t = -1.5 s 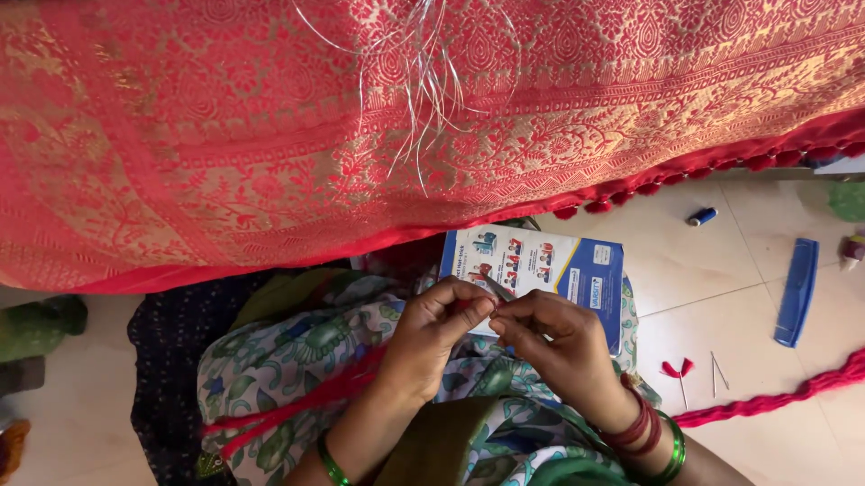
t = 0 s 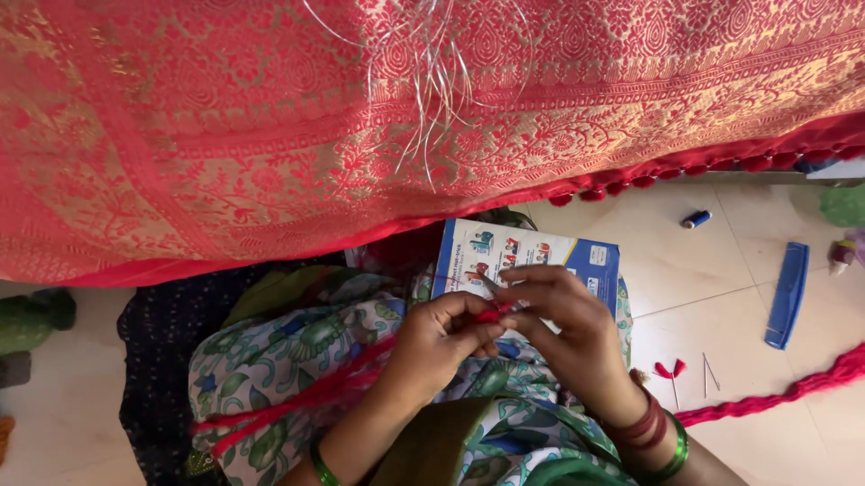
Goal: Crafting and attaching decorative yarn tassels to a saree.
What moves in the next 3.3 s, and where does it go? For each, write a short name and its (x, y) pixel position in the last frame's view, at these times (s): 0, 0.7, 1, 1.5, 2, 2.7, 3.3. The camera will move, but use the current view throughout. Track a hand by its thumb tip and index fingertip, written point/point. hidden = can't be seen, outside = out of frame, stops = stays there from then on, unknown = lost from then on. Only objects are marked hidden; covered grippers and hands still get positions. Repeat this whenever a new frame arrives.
needle threaded with red yarn: (493, 313) (522, 281) (442, 240) (489, 266) (600, 301) (625, 298) (646, 296)
left hand: (495, 329)/(495, 319) (499, 311)/(512, 312) (424, 219)/(442, 236) (457, 258)/(483, 252) (524, 354)/(517, 356) (378, 303)/(385, 299) (238, 341)/(243, 332)
right hand: (513, 318)/(509, 288) (598, 246)/(590, 232) (492, 281)/(486, 271) (507, 290)/(513, 276) (760, 271)/(745, 252) outside (701, 255)/(697, 250)

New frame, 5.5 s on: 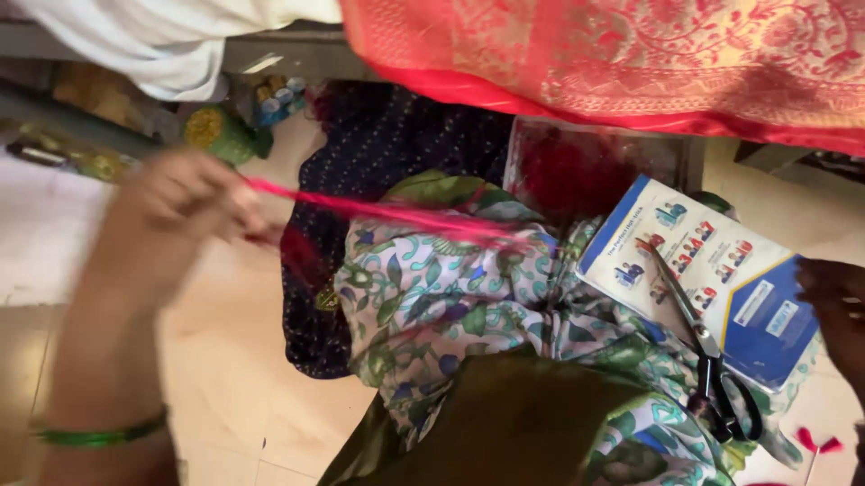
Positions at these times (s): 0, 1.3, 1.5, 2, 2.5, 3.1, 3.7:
long red yarn strand: (378, 212) (483, 288) (489, 311) (529, 333) (524, 323) (585, 293) (621, 234)
left hand: (247, 196)/(243, 196) (301, 273)/(296, 274) (355, 204)/(353, 200) (453, 138)/(453, 145) (296, 78)/(312, 87) (673, 201)/(662, 196) (542, 221)/(540, 228)

